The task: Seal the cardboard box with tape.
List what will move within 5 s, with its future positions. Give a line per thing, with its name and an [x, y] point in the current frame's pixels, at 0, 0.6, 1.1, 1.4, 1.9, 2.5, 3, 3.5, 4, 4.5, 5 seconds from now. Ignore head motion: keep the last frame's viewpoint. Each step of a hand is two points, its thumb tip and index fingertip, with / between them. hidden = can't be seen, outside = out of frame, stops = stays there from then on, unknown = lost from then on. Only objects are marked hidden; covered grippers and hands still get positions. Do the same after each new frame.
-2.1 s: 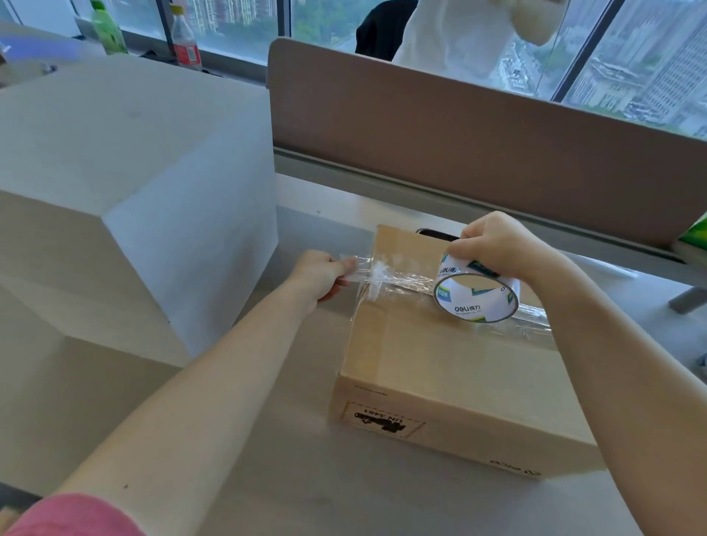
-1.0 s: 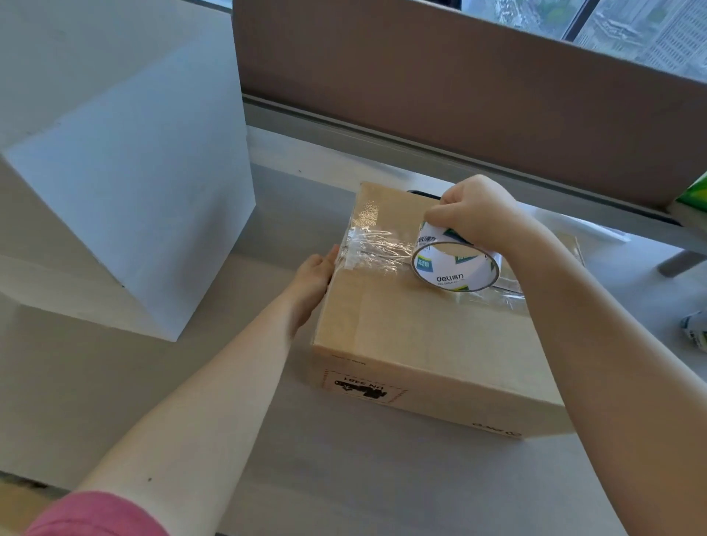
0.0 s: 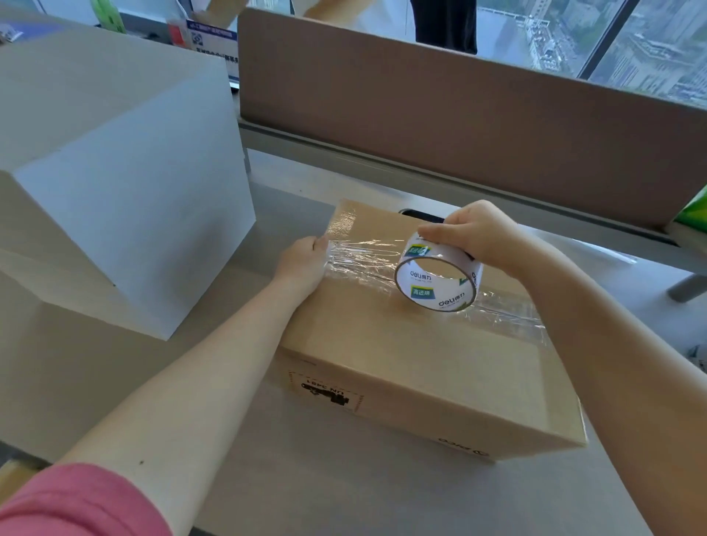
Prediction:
wide cardboard box with black logo: [422, 334] [426, 340] [430, 337] [424, 334] [410, 331] [395, 320] stops
roll of clear packing tape: [437, 276] [437, 276] [490, 285] [525, 299] [517, 301] [555, 310] [624, 336] [633, 348] [623, 378] [604, 381] [620, 372]
left hand: [322, 232]/[321, 261] [363, 260]/[355, 227] [397, 257]/[384, 228] [403, 266]/[388, 231] [451, 272]/[438, 242] [462, 275]/[452, 243] [484, 285]/[469, 249] [510, 285]/[491, 254] [522, 300]/[489, 257] [552, 304]/[525, 263] [589, 314]/[557, 304]
right hand: [410, 230]/[443, 244] [442, 238]/[445, 265] [492, 249]/[495, 274] [489, 249]/[508, 276] [542, 261]/[513, 287] [569, 277]/[563, 302] [590, 280]/[648, 300] [604, 301]/[654, 321] [590, 338]/[601, 354] [568, 341]/[605, 356] [610, 341]/[633, 359]

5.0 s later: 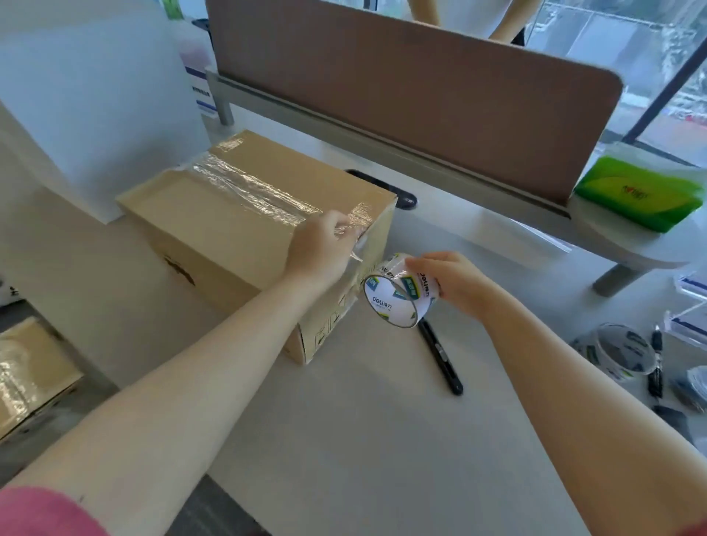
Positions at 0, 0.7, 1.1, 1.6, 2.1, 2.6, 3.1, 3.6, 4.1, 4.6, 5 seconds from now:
roll of clear packing tape: [400, 292] [400, 304] [398, 304] [402, 307] [402, 307] [404, 309] [404, 309] [388, 351] [402, 355] [496, 307] [524, 292]
black utility knife: [441, 356] [441, 356] [441, 356] [444, 343] [428, 254] [431, 247] [436, 240] [443, 339] [444, 374] stops
left hand: [355, 221]/[348, 218] [382, 280]/[353, 279] [378, 290]/[383, 285] [389, 285]/[384, 285] [388, 286]/[385, 284] [391, 286]/[387, 285] [390, 291]/[388, 290] [377, 328]/[379, 322] [401, 329]/[406, 318] [509, 278]/[474, 245] [533, 283]/[522, 291]
right hand: [400, 264]/[410, 280] [389, 271]/[414, 284] [411, 264]/[410, 290] [437, 339]/[454, 340] [416, 255]/[398, 243] [402, 250]/[388, 246] [414, 241]/[398, 241] [426, 325]/[433, 329] [414, 298]/[408, 297] [519, 270]/[535, 283] [565, 249]/[561, 255]

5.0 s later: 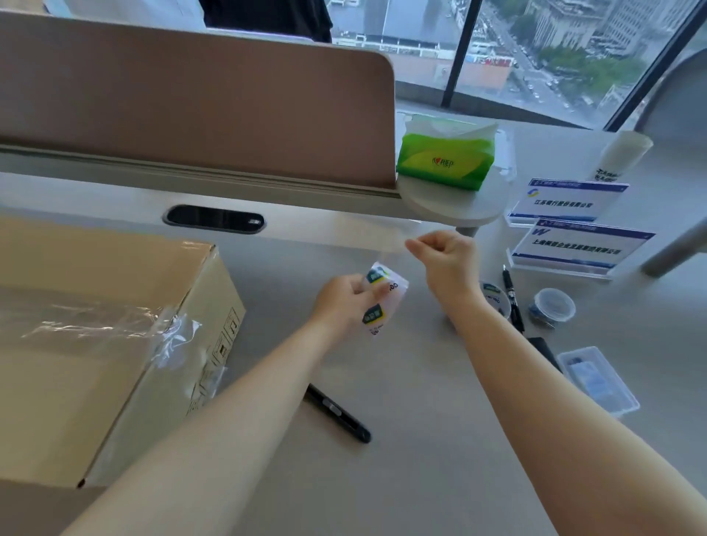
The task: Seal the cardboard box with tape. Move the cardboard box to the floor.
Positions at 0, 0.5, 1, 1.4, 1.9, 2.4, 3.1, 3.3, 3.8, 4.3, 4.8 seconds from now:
wide cardboard box with black logo: [105, 348] [105, 348] [105, 348] [105, 348] [105, 348] [105, 348] [44, 363] [43, 361] [0, 375] [61, 341] [73, 325]
roll of clear packing tape: [381, 296] [412, 268] [418, 262] [417, 253] [416, 248] stops
left hand: [384, 286]/[374, 301] [421, 243]/[415, 259] [423, 243]/[416, 256] [414, 253]/[412, 252] [266, 260]/[274, 265] [122, 348]/[116, 318] [141, 347]/[151, 312] [136, 348]/[150, 313] outside outside outside
right hand: [399, 242]/[400, 249] [436, 200]/[439, 202] [438, 201]/[459, 180] [461, 203]/[458, 194] [316, 253]/[308, 260] [190, 328]/[188, 342] [184, 335]/[184, 355] [190, 349]/[192, 365] [183, 310]/[168, 345] [183, 291]/[210, 302] [173, 263]/[212, 282]

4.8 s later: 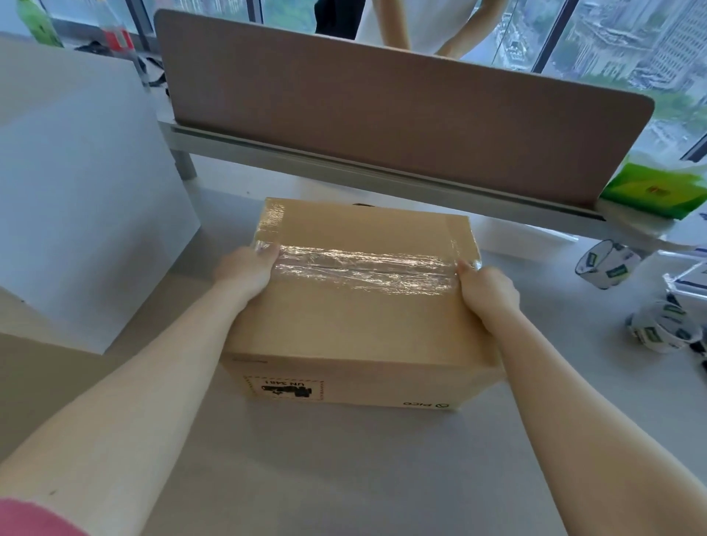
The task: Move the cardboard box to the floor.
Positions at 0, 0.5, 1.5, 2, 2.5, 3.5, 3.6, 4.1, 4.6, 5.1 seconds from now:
wide cardboard box with black logo: [365, 301] [380, 280] hidden hidden hidden hidden hidden hidden hidden hidden
left hand: [276, 239]/[256, 250] [284, 203]/[268, 222] outside unknown
right hand: [463, 257]/[469, 277] [499, 246]/[509, 267] unknown

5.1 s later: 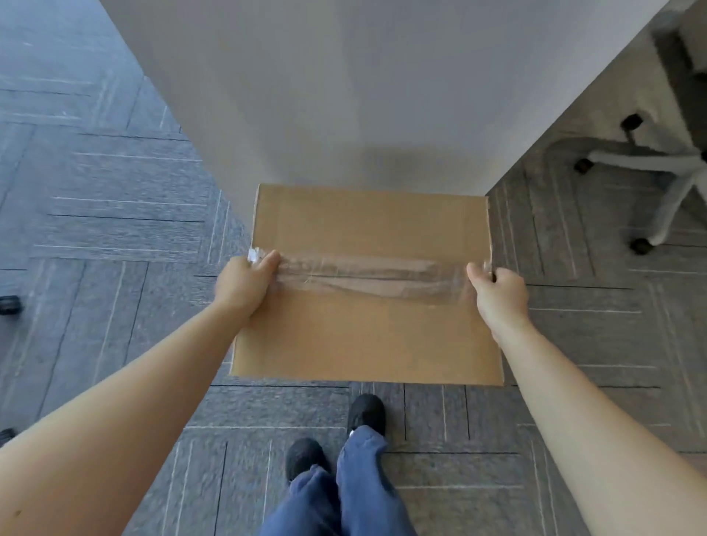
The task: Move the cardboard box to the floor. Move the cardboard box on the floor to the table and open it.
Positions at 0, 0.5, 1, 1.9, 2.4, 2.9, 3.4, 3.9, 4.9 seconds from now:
wide cardboard box with black logo: [370, 285] [350, 301] [347, 288] [345, 293] [345, 293] hidden hidden hidden hidden
left hand: [275, 251]/[265, 283] [299, 282]/[293, 297] [303, 272]/[298, 285] [282, 185]/[289, 196] unknown
right hand: [474, 260]/[481, 286] [406, 285]/[408, 299] [398, 276]/[403, 279] [367, 186]/[361, 196] unknown

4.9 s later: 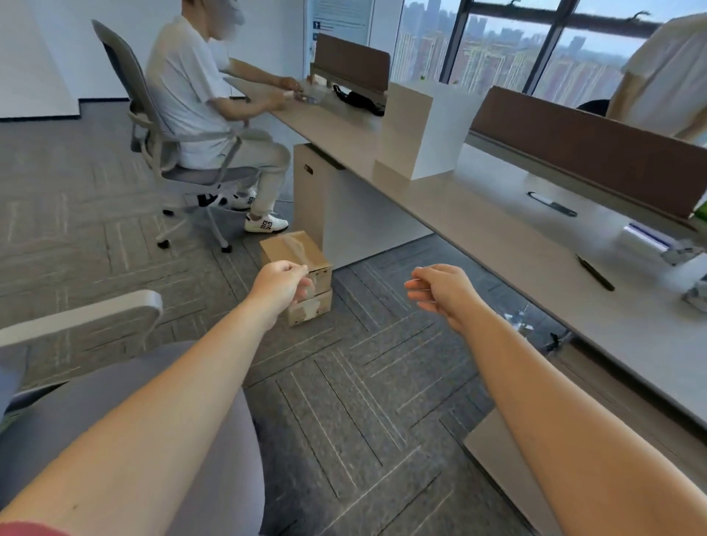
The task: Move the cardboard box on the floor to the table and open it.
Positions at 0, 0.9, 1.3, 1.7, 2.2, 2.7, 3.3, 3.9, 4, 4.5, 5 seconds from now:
cardboard box with torn patch on top: [296, 263] [296, 263] [296, 263] [296, 263] [293, 258] [281, 198] [323, 168] [408, 175] [422, 179] [468, 193] [478, 196]
left hand: [304, 262]/[310, 273] [297, 214]/[302, 213] [284, 234]/[286, 237] [283, 266]/[282, 272] [281, 258]/[278, 265] [266, 191]/[260, 202] [299, 157]/[291, 165] [371, 150]/[362, 160] [386, 154]/[379, 164] [439, 165]/[430, 174] [456, 171]/[447, 179]
right hand: [415, 268]/[410, 275] [347, 206]/[344, 212] [331, 225]/[330, 231] [327, 256]/[329, 259] [318, 250]/[320, 254] [315, 187]/[315, 189] [358, 156]/[360, 161] [437, 161]/[437, 167] [452, 167]/[451, 172] [499, 183]/[499, 191] [521, 184]/[523, 187]

